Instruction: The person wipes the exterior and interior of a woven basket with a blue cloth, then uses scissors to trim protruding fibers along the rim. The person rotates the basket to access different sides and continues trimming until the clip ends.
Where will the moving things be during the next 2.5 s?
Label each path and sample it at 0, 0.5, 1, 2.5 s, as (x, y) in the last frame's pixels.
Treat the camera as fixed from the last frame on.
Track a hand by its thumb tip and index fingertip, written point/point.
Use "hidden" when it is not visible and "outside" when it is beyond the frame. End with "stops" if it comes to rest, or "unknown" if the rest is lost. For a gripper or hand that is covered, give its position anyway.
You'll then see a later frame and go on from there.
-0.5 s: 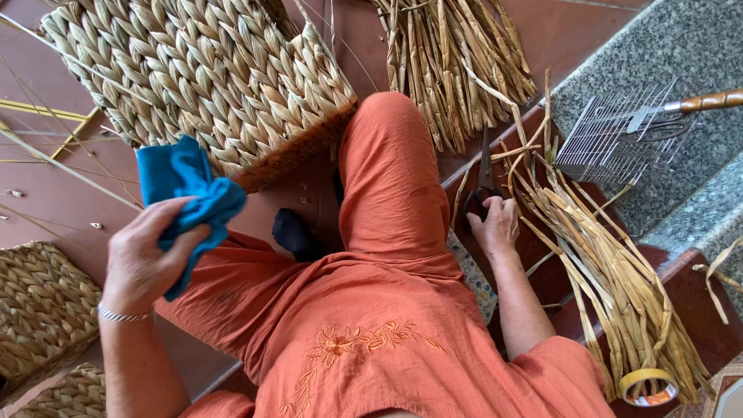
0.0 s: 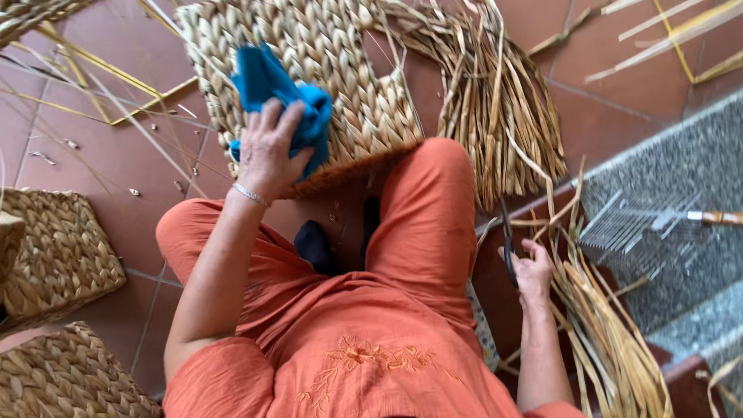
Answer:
blue cloth: (284, 110) (277, 120) (271, 127) (278, 132)
black-handled scissors: (509, 244) (457, 109) (414, 73) (447, 87)
left hand: (311, 157)/(301, 107) (313, 106)/(294, 93) (350, 23)/(358, 7) (302, 175)/(283, 105)
right hand: (499, 253)/(522, 240) (451, 142)/(475, 101) (425, 107)/(434, 61) (425, 103)/(437, 97)

